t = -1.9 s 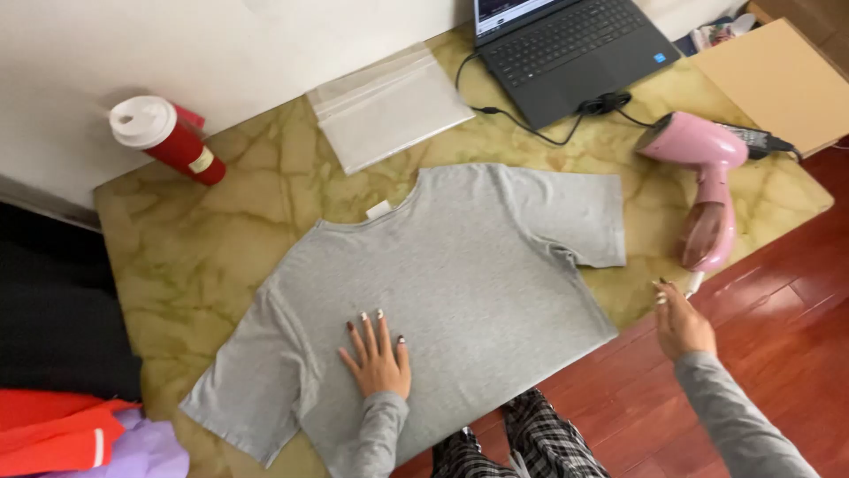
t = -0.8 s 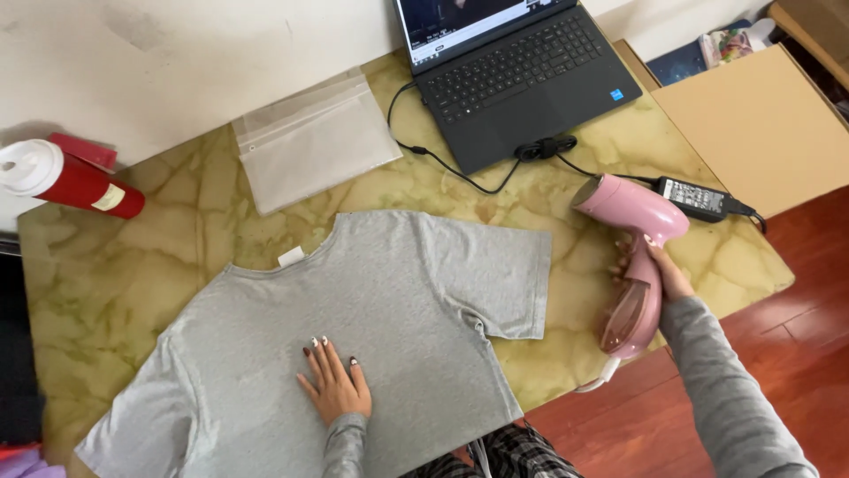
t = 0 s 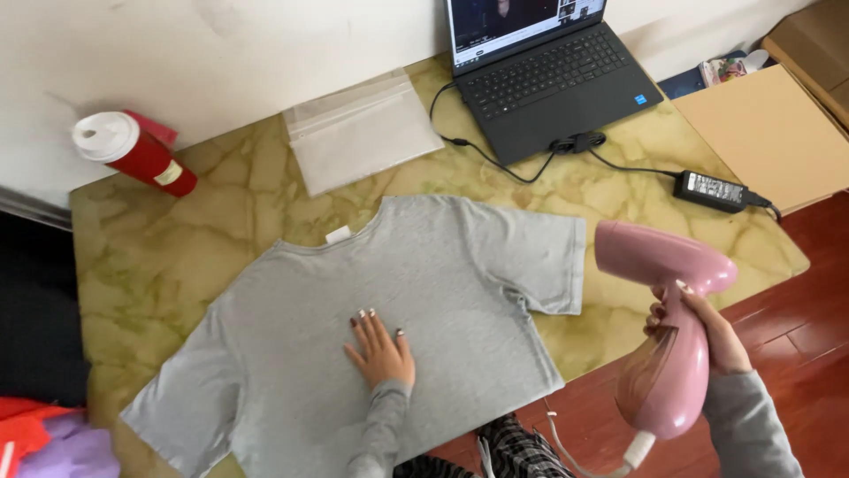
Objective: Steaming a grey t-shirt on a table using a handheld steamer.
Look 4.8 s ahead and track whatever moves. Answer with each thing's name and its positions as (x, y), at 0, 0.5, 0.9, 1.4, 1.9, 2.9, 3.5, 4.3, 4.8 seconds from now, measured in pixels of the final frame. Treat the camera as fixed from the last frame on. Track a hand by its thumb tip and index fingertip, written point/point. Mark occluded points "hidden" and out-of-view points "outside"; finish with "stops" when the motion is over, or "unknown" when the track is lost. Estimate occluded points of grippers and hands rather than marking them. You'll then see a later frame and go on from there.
pink handheld steamer: (679, 325) (427, 420) (255, 477) outside (182, 391) (295, 391) (241, 338) (248, 382) (196, 347)
left hand: (399, 334)/(370, 315) (320, 365)/(300, 338) (227, 382)/(210, 355) (235, 374)/(223, 346) (226, 374)/(209, 349) stops
right hand: (682, 290)/(653, 292) (418, 381)/(441, 364) (252, 447)/(272, 418) (194, 469)/(231, 423) (171, 379)/(205, 355) (310, 371)/(320, 367) (254, 323)/(262, 320) (259, 365)/(261, 355) (204, 337)/(215, 323)

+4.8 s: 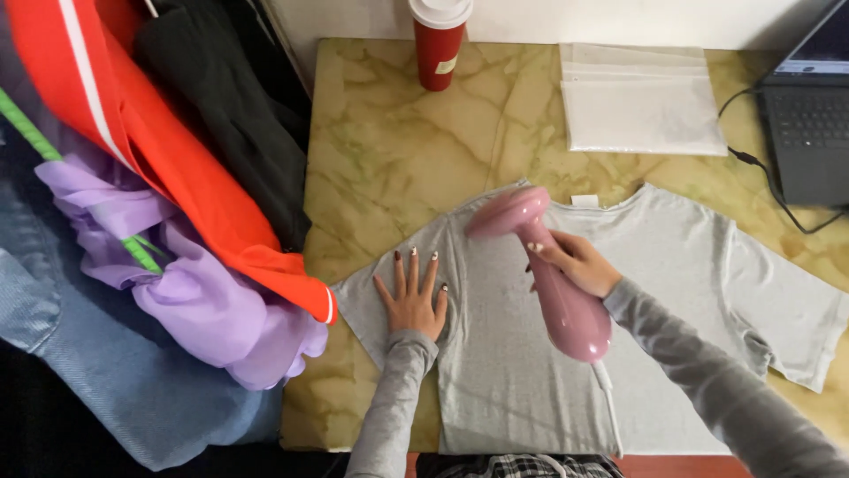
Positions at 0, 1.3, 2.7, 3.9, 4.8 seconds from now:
pink handheld steamer: (553, 272) (564, 448) outside outside outside
left hand: (443, 291)/(436, 259) (444, 293)/(436, 259) (512, 366)/(516, 328) (555, 374)/(560, 337) (607, 384)/(620, 358)
right hand: (529, 260)/(517, 247) (541, 438)/(525, 402) outside outside outside/(718, 460)

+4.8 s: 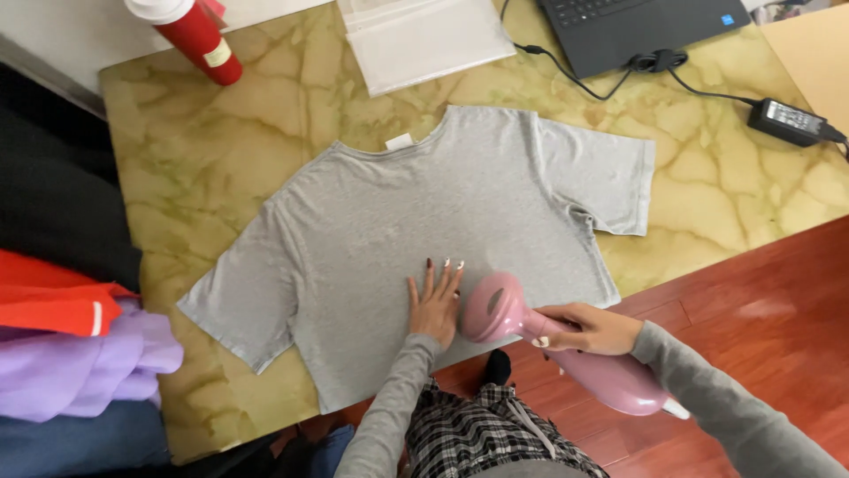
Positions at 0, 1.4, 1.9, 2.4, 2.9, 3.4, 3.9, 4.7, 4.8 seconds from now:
pink handheld steamer: (568, 344) (690, 340) (685, 396) (501, 389) (393, 408) (469, 377) (363, 312) (369, 269) (412, 291)
left hand: (456, 297)/(462, 270) (515, 289)/(506, 253) (497, 288)/(491, 257) (337, 398)/(323, 366) (297, 422)/(284, 398) (345, 343)/(327, 319) (357, 331)/(317, 311) (360, 331)/(317, 314) (363, 325)/(326, 303)
right hand: (540, 341)/(519, 325) (662, 337)/(630, 327) (657, 408)/(627, 375) (479, 396)/(458, 379) (357, 412)/(348, 395) (445, 381)/(430, 344) (332, 310)/(339, 276) (334, 264)/(343, 240) (381, 298)/(386, 265)

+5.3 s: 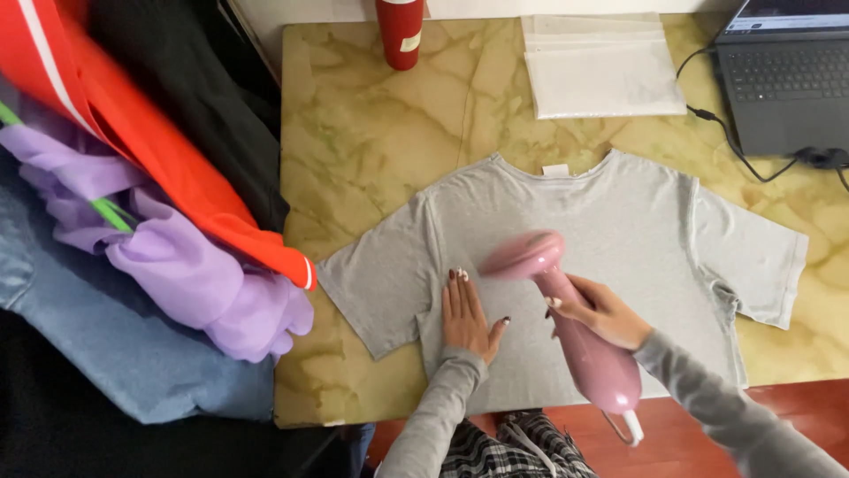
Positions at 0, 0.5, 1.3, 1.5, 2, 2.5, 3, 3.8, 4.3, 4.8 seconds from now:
pink handheld steamer: (573, 319) (512, 220) (597, 312) (579, 271) (580, 229) (620, 300) (614, 237) (690, 268) (704, 200) (768, 342)
left hand: (507, 316)/(467, 277) (502, 314)/(474, 276) (511, 294)/(504, 260) (513, 298)/(510, 263) (512, 299)/(513, 265) (512, 298)/(512, 266) (515, 298)/(514, 262) (583, 269)/(588, 233) stops
right hand: (551, 305)/(540, 285) (486, 202)/(488, 195) (576, 300)/(572, 276) (554, 255)/(559, 237) (554, 205)/(558, 197) (596, 275)/(595, 257) (607, 207)/(601, 211) (690, 238)/(674, 241) (712, 166)/(697, 181) (754, 315)/(726, 297)

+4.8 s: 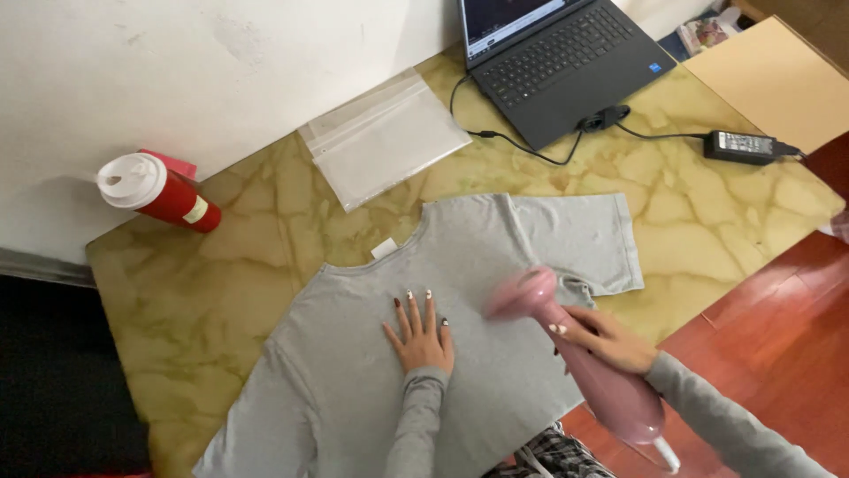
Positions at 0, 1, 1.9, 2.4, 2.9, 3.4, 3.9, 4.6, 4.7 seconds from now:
pink handheld steamer: (584, 352) (605, 399) outside outside outside outside outside outside outside
left hand: (444, 325)/(429, 297) (469, 360)/(467, 328) (458, 382)/(458, 349) (454, 400)/(458, 370) (447, 403)/(448, 371) (431, 417)/(436, 388) (432, 418)/(436, 388) (419, 431)/(424, 397) (419, 431)/(424, 399)
right hand: (557, 336)/(542, 318) (582, 371)/(564, 357) outside (572, 470)/(564, 463) outside (531, 474)/(532, 472) outside outside outside

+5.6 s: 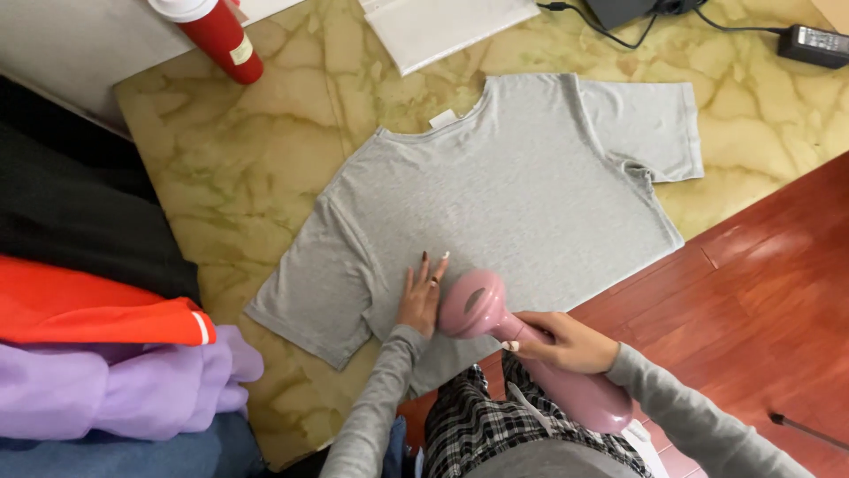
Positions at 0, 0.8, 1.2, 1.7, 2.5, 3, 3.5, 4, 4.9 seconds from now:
pink handheld steamer: (537, 352) (616, 405) (506, 369) (652, 425) (608, 365) (680, 401) (618, 329) (728, 385) (752, 361)
left hand: (434, 284)/(446, 258) (432, 286)/(438, 263) (419, 289)/(428, 267) (452, 314)/(449, 279) (481, 302)/(470, 266) (481, 303)/(472, 266) (495, 279)/(490, 249) (504, 287)/(496, 249) (549, 285)/(537, 243)
right hand: (511, 348)/(505, 340) (583, 414)/(575, 400) (474, 370)/(464, 357) (616, 433)/(598, 401) (578, 359)/(565, 356) (652, 404)/(635, 382) (593, 329)/(576, 324) (698, 375)/(691, 381) (715, 345)/(702, 347)

